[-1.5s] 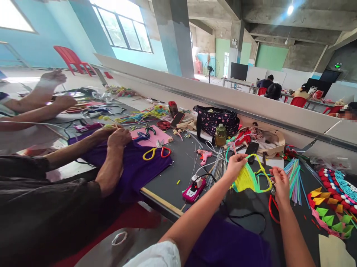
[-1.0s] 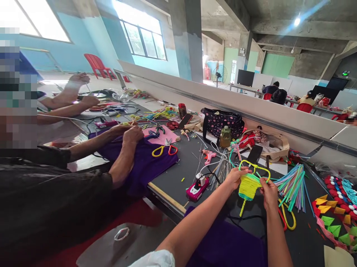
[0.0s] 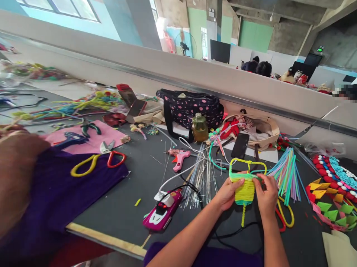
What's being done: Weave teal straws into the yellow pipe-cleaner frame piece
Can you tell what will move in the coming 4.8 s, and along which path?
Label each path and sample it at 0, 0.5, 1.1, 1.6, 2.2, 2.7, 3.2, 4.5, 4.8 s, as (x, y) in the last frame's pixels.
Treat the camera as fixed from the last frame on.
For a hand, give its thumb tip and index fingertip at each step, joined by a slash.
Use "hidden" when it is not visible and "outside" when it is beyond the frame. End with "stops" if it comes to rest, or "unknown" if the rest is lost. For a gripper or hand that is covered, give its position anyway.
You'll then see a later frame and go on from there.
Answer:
right hand: (256, 179)/(258, 176) (267, 176)/(267, 178) (268, 177)/(268, 181) (272, 177)/(275, 180) (267, 177)/(267, 176) (267, 180)/(268, 180) (266, 179)/(265, 180) (270, 179)/(271, 182) (271, 178)/(272, 179)

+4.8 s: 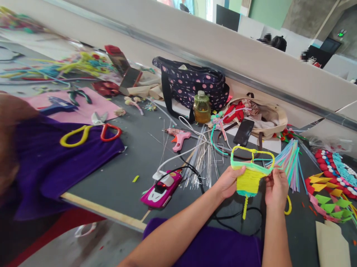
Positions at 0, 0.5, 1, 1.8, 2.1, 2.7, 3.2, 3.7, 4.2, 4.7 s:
right hand: (276, 169)/(276, 170) (271, 169)/(272, 168) (270, 169)/(272, 169) (271, 171)/(271, 171) (273, 170)/(275, 166) (268, 170)/(269, 170) (274, 170)/(275, 172) (274, 170)/(272, 172) (274, 171)/(274, 167) (272, 169)/(272, 167)

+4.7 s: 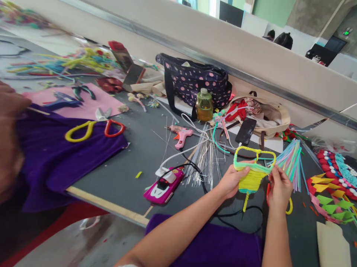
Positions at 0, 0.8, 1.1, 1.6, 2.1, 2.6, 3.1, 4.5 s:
right hand: (274, 168)/(274, 167) (275, 170)/(281, 163) (276, 169)/(278, 163) (269, 171)/(267, 163) (273, 171)/(273, 171) (278, 170)/(283, 167) (281, 171)/(281, 169) (274, 170)/(278, 165)

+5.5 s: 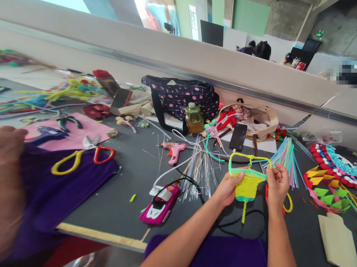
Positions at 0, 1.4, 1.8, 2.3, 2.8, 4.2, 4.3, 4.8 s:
left hand: (246, 174)/(249, 168) (245, 175)/(248, 166) (244, 175)/(249, 169) (245, 176)/(250, 173) (240, 170)/(244, 164) (233, 165)/(240, 164) (234, 166)/(241, 165) (244, 176)/(244, 174)
right hand: (269, 169)/(276, 165) (267, 171)/(269, 169) (269, 171)/(270, 171) (275, 174)/(270, 182) (268, 169)/(263, 170) (250, 178)/(249, 176) (250, 178)/(249, 175) (249, 180)/(248, 175)

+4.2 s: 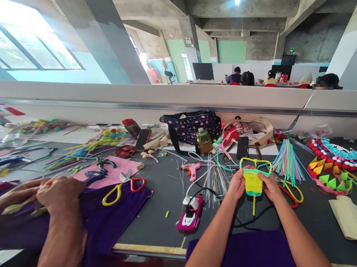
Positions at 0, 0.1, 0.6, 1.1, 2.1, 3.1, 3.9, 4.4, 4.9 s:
left hand: (243, 168)/(249, 166) (244, 168)/(249, 167) (253, 174)/(253, 173) (244, 168)/(252, 169) (236, 165)/(248, 162) (240, 164)/(248, 162) stops
right hand: (258, 175)/(258, 174) (259, 175)/(258, 173) (257, 176)/(256, 173) (259, 172)/(258, 174) (262, 169)/(262, 174) (295, 163)/(296, 163) (288, 163)/(291, 167) (285, 164)/(288, 166) (282, 166)/(280, 159)

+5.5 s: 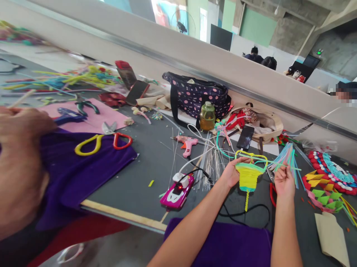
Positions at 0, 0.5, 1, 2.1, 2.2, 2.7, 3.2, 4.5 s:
teal straw: (276, 163) (264, 165) (264, 166) (280, 167) (280, 167) (269, 166) (262, 165) (248, 165)
left hand: (243, 159)/(249, 157) (247, 170)/(250, 156) (246, 161)/(250, 160) (246, 161)/(244, 157) (245, 161)/(244, 157) (248, 164)/(247, 160) (249, 164)/(247, 158) (251, 167)/(247, 162)
right hand: (287, 166)/(284, 164) (272, 166)/(270, 164) (270, 165)/(268, 165) (295, 170)/(294, 173) (294, 170)/(293, 172) (279, 166)/(279, 169) (273, 165)/(272, 166) (272, 166)/(272, 169)

